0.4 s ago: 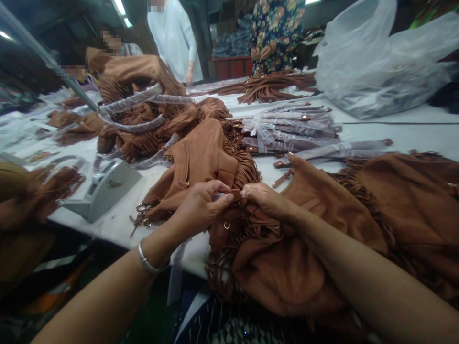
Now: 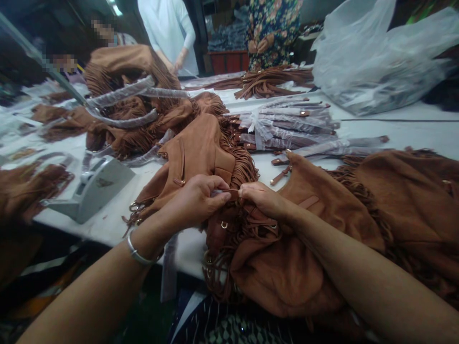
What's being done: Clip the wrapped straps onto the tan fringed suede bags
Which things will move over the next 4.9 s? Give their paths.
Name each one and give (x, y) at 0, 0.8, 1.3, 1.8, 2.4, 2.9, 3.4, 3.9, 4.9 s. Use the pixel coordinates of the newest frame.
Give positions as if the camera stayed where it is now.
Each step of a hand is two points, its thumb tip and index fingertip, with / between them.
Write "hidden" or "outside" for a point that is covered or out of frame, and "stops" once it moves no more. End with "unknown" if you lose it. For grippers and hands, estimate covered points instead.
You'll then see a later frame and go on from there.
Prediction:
tan fringed suede bag: (287, 248) (286, 249) (287, 249) (289, 246) (292, 250) (290, 248) (296, 245) (289, 243) (293, 234)
plastic-wrapped brown strap: (172, 244) (171, 242) (171, 241) (185, 233) (187, 247) (184, 231) (185, 199) (163, 202) (157, 138)
left hand: (230, 194)/(229, 196) (231, 202)/(230, 202) (230, 207)/(230, 208) (236, 205)/(230, 209) (249, 192)/(245, 198) (236, 184)/(236, 192) (249, 187)/(245, 195) (240, 170)/(239, 163) (144, 103)/(178, 133)
right hand: (240, 192)/(242, 202) (239, 194)/(244, 203) (235, 195)/(243, 204) (236, 186)/(245, 196) (257, 171)/(258, 187) (243, 188)/(236, 186) (254, 178)/(254, 192) (247, 178)/(248, 186) (248, 206)/(236, 201)

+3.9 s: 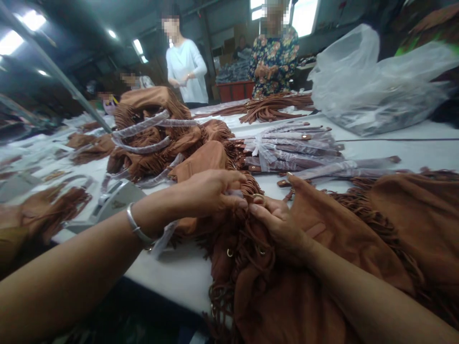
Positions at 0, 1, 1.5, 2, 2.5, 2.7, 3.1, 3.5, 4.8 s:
tan fringed suede bag: (294, 282) (295, 274) (283, 259) (275, 305) (279, 264) (281, 260) (285, 251) (287, 251) (291, 261)
plastic-wrapped brown strap: (169, 232) (167, 177) (195, 185) (178, 244) (199, 202) (200, 206) (199, 203) (203, 203) (204, 206)
left hand: (242, 200)/(241, 192) (159, 150)/(185, 172) (206, 178)/(209, 179) (275, 166)/(271, 166) (278, 161)/(271, 163) (270, 171)/(266, 167) (267, 173)/(268, 183) (273, 176)/(270, 182) (282, 184)/(271, 192)
right hand: (249, 206)/(251, 213) (249, 240)/(238, 232) (230, 140)/(240, 166) (237, 190)/(231, 186) (278, 186)/(280, 188) unknown

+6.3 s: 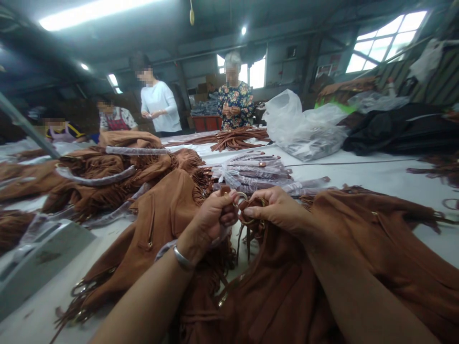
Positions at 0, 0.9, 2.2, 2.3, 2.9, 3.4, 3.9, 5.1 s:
tan fringed suede bag: (265, 301) (262, 302) (247, 304) (244, 314) (254, 316) (250, 326) (255, 333) (256, 336)
plastic-wrapped brown strap: (166, 248) hidden (147, 264) (143, 266) (149, 261) (146, 261) stops
left hand: (240, 194)/(234, 202) (229, 203)/(225, 203) (236, 213)/(230, 224) (235, 213)/(228, 222) (238, 217)/(230, 225) (230, 231)/(227, 245) (226, 238)/(226, 246) (234, 238)/(228, 246)
right hand: (242, 213)/(245, 211) (247, 203)/(248, 204) (243, 224)/(241, 224) (236, 232)/(239, 224) (232, 234)/(241, 225) (233, 233)/(238, 224) (239, 232)/(245, 227) (243, 232)/(244, 232)

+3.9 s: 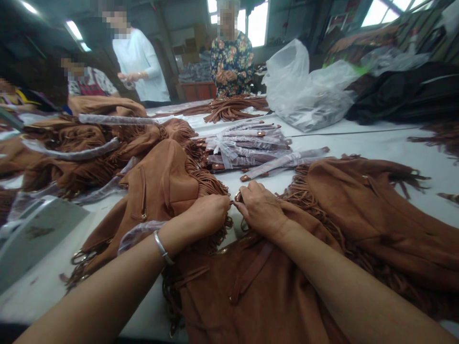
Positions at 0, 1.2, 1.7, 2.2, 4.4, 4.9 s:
tan fringed suede bag: (252, 285) (254, 287) (251, 289) (254, 292) (246, 272) (267, 267)
left hand: (224, 208)/(225, 215) (232, 207)/(227, 214) (232, 206)/(224, 213) (231, 215)/(230, 215) (237, 204)/(229, 208) (243, 199)/(237, 203)
right hand: (238, 201)/(243, 197) (241, 202)/(242, 201) (239, 211)/(235, 199) (243, 215)/(245, 217) (240, 208)/(243, 205) (242, 202)/(249, 200)

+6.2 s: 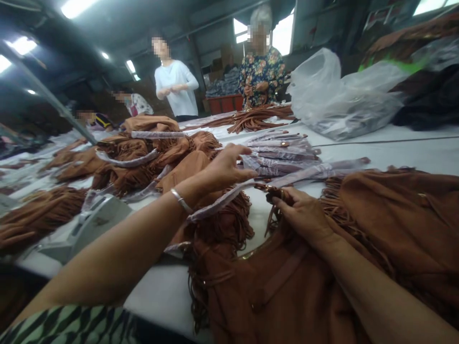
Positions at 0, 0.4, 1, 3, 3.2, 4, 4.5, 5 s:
tan fringed suede bag: (280, 287) (281, 287) (287, 298) (317, 251) (292, 239) (182, 183) (135, 160) (135, 160)
plastic-wrapped brown strap: (212, 207) (196, 209) (224, 182) (194, 164) hidden hidden hidden (88, 180)
plastic-wrapped brown strap: (312, 172) (312, 172) (312, 172) (312, 172) (312, 172) (312, 172) (309, 173) (349, 167)
left hand: (251, 178)/(249, 161) (192, 213)/(187, 210) (246, 170)/(249, 164) (259, 328)/(241, 247) unknown

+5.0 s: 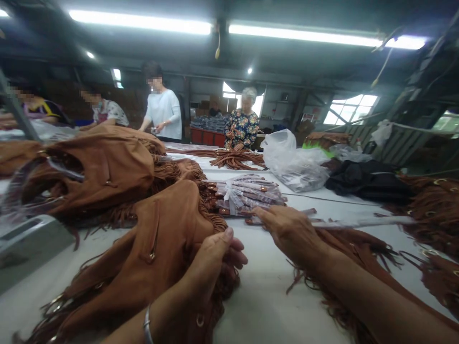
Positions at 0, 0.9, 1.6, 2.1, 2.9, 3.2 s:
tan fringed suede bag: (165, 239) (165, 239) (165, 239) (161, 234) (207, 263) (229, 277)
plastic-wrapped brown strap: (326, 224) outside outside outside outside outside
left hand: (232, 225)/(241, 245) (226, 282)/(230, 299) (151, 323)/(168, 322) outside (148, 307)/(150, 310) (144, 296)/(148, 306)
right hand: (264, 219)/(253, 212) (246, 335)/(248, 336) (164, 325)/(176, 319) (168, 239)/(176, 232) unknown

